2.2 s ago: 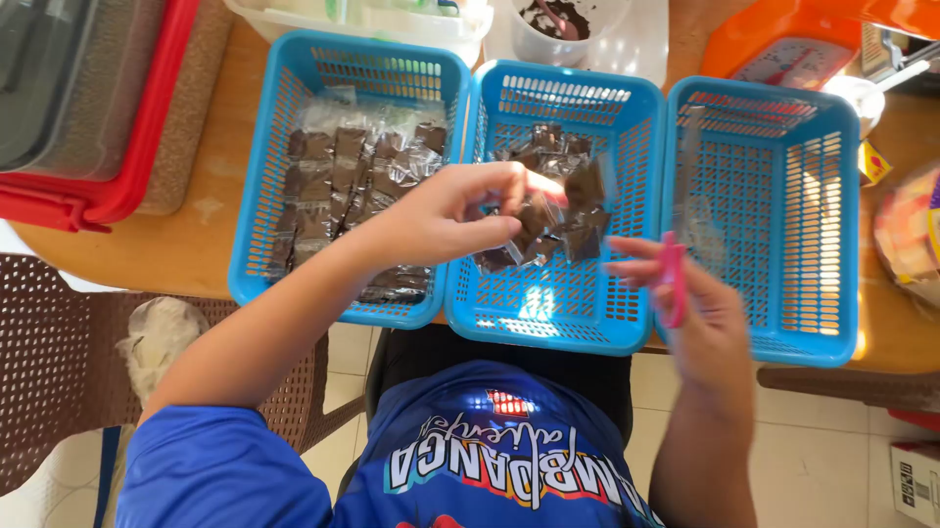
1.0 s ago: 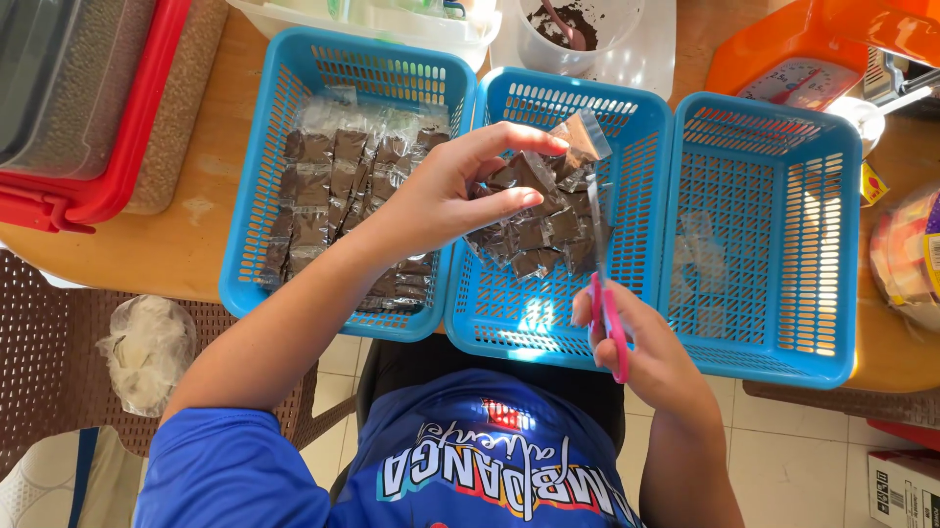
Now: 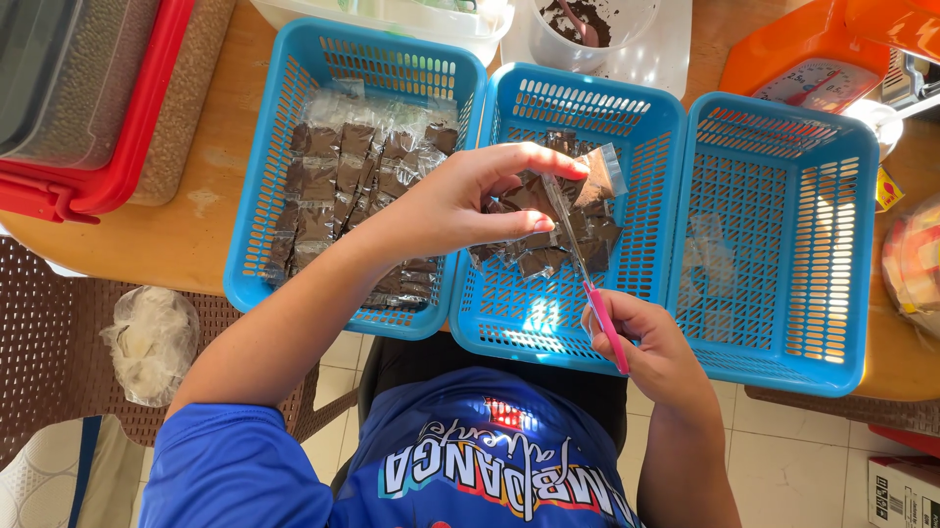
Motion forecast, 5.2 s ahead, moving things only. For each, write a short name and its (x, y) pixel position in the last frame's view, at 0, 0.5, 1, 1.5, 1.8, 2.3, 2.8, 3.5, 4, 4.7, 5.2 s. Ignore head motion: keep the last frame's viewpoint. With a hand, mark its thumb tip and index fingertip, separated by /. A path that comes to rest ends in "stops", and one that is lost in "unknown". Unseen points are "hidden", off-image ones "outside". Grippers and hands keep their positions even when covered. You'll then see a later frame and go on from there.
pink-handled scissors: (586, 280) (587, 280) (585, 280) (584, 278) (584, 278) (584, 280) (590, 276) (662, 224) (639, 243) (586, 274) (582, 273)
strip of brown powder sachets: (560, 188) (560, 190) (560, 195) (560, 195) (559, 200) (558, 203) (526, 212) (567, 231) (561, 185) stops
left hand: (548, 221)/(577, 172) (551, 222)/(581, 172) (554, 228)/(585, 175) (556, 229)/(585, 178) (556, 230)/(588, 179) (554, 235)/(584, 186) (559, 235)/(590, 159) (555, 251)/(585, 188) (547, 205)/(573, 167) stops
right hand: (586, 328)/(599, 346) (585, 323)/(602, 348) (580, 323)/(600, 349) (580, 320)/(600, 348) (581, 322)/(601, 350) (580, 320)/(601, 351) (583, 319)/(595, 348) (633, 273)/(607, 250) (611, 304)/(609, 280) (582, 330)/(581, 334) (579, 322)/(589, 335)

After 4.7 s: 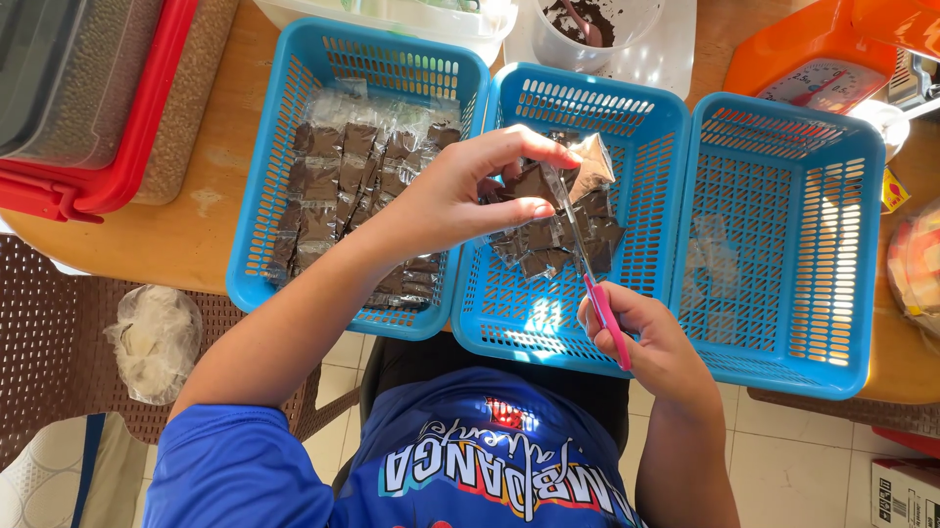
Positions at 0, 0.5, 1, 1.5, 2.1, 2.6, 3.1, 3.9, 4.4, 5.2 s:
pink-handled scissors: (589, 276) (585, 275) (585, 275) (584, 274) (584, 273) (625, 255) (616, 227) (635, 263) (580, 275) (582, 274)
strip of brown powder sachets: (558, 177) (559, 181) (558, 183) (560, 190) (559, 192) (547, 194) (552, 231) (554, 169) (556, 173) (559, 180)
left hand: (550, 206)/(568, 161) (550, 212)/(571, 166) (552, 210)/(576, 167) (556, 216)/(581, 169) (554, 218)/(579, 170) (558, 216)/(579, 156) (568, 264)/(595, 191) (549, 196)/(566, 153) (552, 202)/(569, 157) (553, 213)/(573, 166)
right hand: (585, 333)/(584, 336) (582, 324)/(592, 337) (582, 321)/(596, 341) (582, 317)/(595, 341) (580, 316)/(592, 341) (616, 291)/(610, 316) (593, 278)/(576, 260) (617, 338)/(596, 298) (575, 328)/(575, 336) (577, 317)/(587, 339)

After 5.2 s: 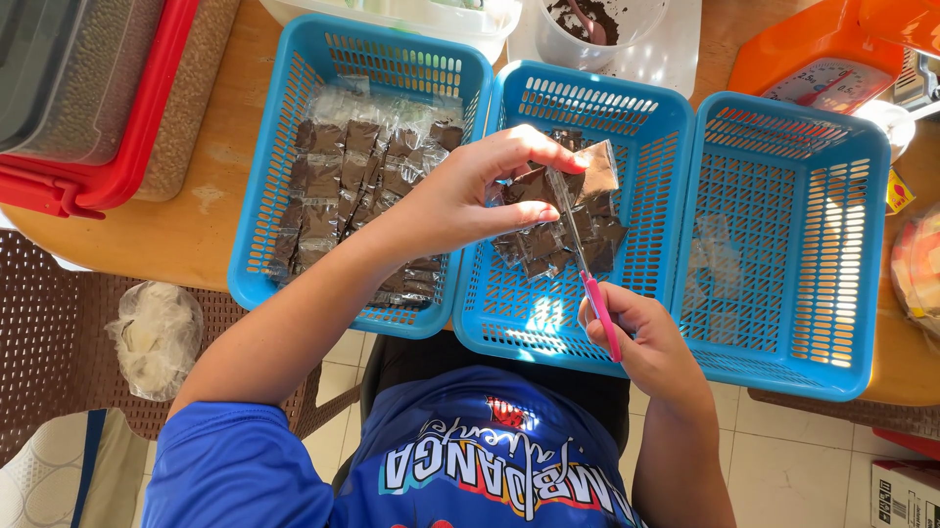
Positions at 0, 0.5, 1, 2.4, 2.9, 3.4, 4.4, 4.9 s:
pink-handled scissors: (585, 273) (585, 272) (585, 272) (664, 224) (672, 247) (582, 274) stops
strip of brown powder sachets: (562, 179) (565, 187) (566, 189) (577, 237) (567, 168) (567, 171) (568, 189) (567, 192)
left hand: (556, 212)/(577, 164) (558, 218)/(583, 174) (559, 221)/(583, 176) (559, 256)/(583, 210) (551, 203)/(572, 165) (547, 203)/(569, 164) (550, 218)/(577, 181) (550, 225)/(577, 184)
right hand: (580, 317)/(589, 338) (580, 315)/(592, 339) (579, 315)/(592, 341) (639, 266)/(617, 245) (643, 305)/(626, 275) (575, 326)/(585, 335) (579, 317)/(598, 341) (577, 313)/(596, 339)

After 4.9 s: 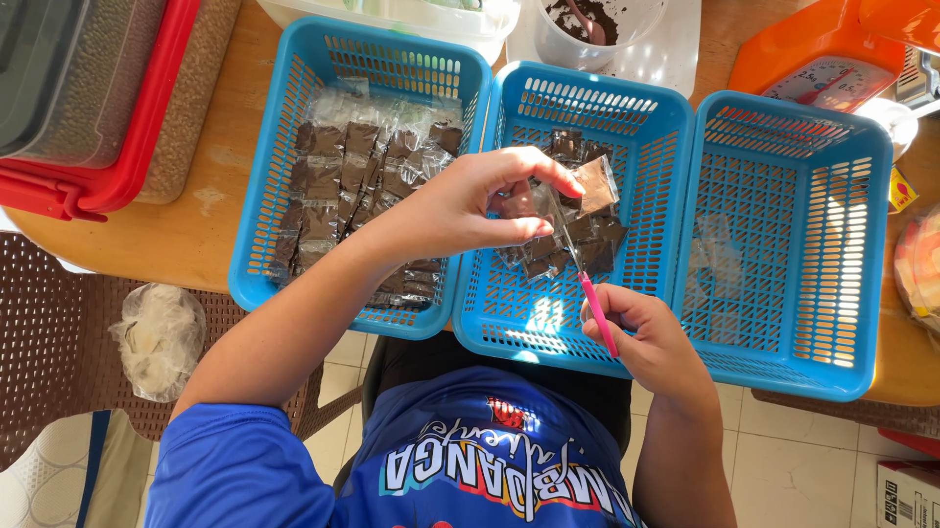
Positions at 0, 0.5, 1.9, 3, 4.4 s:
pink-handled scissors: (583, 273) (629, 255) (744, 242) (703, 223) (590, 278)
strip of brown powder sachets: (566, 192) (538, 196) hidden hidden hidden
strip of brown powder sachets: (402, 172) (402, 172) (364, 213) (595, 226) (552, 178)
left hand: (548, 225)/(575, 183) (549, 225)/(572, 175) (370, 204)/(385, 204) (562, 264)/(564, 245) (545, 198)/(568, 161)
right hand: (576, 313)/(595, 339) (615, 295)/(611, 320) (732, 272)/(730, 291) (671, 269)/(629, 237) (584, 331)/(592, 343)

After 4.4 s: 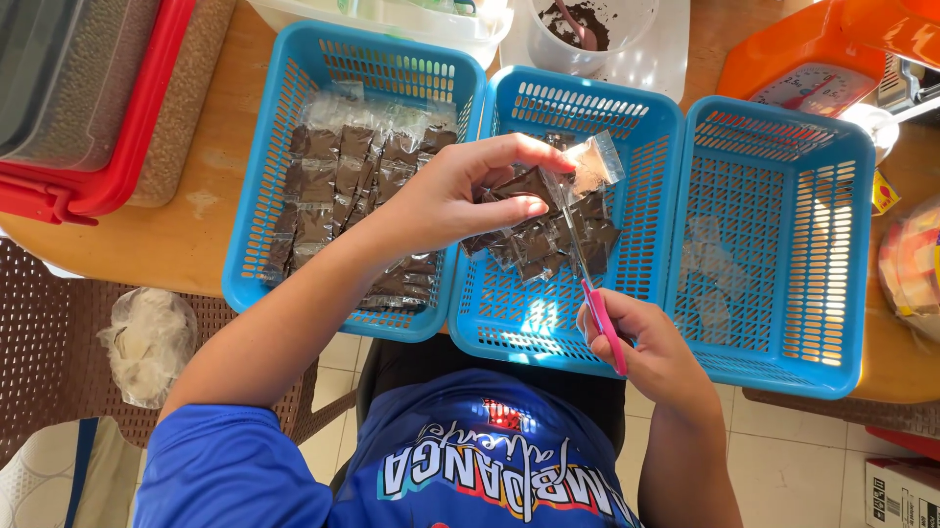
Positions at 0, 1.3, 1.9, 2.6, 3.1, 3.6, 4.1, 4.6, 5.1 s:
pink-handled scissors: (586, 282) (582, 282) (581, 279) (627, 239) (649, 229) (664, 231) (579, 278) stops
strip of brown powder sachets: (549, 183) (552, 199) (549, 204) (535, 230) (557, 233) (557, 201) (549, 174) (550, 185) (551, 187)
left hand: (542, 203)/(564, 166) (548, 226)/(573, 185) (553, 228)/(580, 179) (563, 245)/(593, 179) (568, 260)/(597, 177) (553, 222)/(573, 196) (541, 196)/(561, 157) (547, 211)/(568, 172) (547, 213)/(568, 176)
right hand: (580, 335)/(588, 347) (576, 324)/(592, 349) (578, 322)/(593, 347) (600, 287)/(576, 256) (624, 276)/(593, 248) (626, 281)/(619, 261) (575, 341)/(571, 338) (573, 326)/(582, 339) (575, 323)/(588, 342)

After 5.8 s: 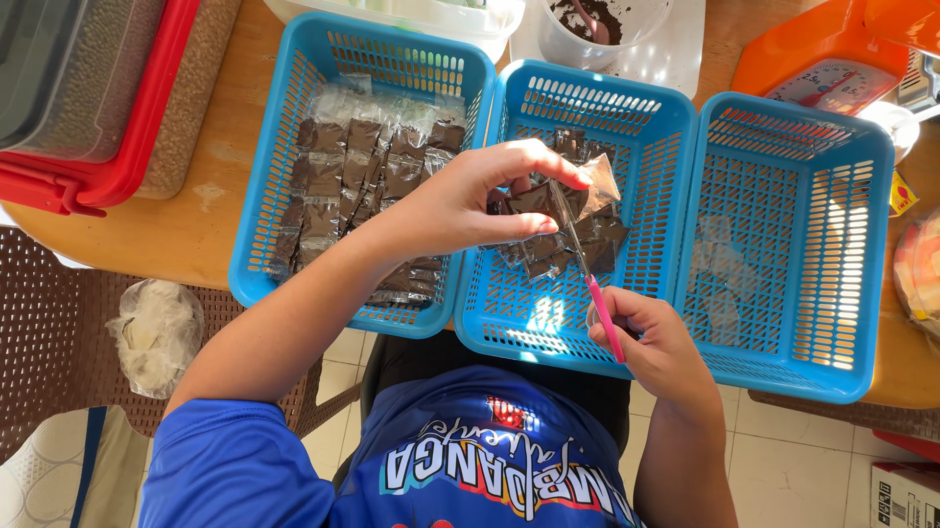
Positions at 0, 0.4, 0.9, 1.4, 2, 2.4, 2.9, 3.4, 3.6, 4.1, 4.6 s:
pink-handled scissors: (589, 274) (589, 274) (645, 247) (695, 227) (628, 265) (590, 272) (590, 271) (591, 274) (591, 273) (622, 264) (640, 232)
strip of brown powder sachets: (561, 195) (555, 198) (559, 221) (573, 229) (559, 158) (559, 168) (560, 178) (562, 185) (562, 189) (541, 189) (558, 230)
left hand: (556, 220)/(582, 179) (553, 228)/(583, 177) (568, 252)/(599, 182) (566, 258)/(596, 188) (549, 187)/(566, 145) (550, 195)/(570, 154) (551, 204)/(574, 161) (552, 216)/(582, 168) (555, 221)/(584, 173) (563, 220)/(588, 139) (569, 270)/(598, 198)
right hand: (581, 320)/(600, 345) (583, 317)/(600, 344) (603, 297)/(577, 269) (655, 274)/(623, 241) (608, 339)/(588, 296) (582, 329)/(582, 335) (581, 320)/(597, 337) (584, 318)/(601, 342) (583, 319)/(599, 342) (609, 310)/(601, 328) (610, 279)/(583, 254)

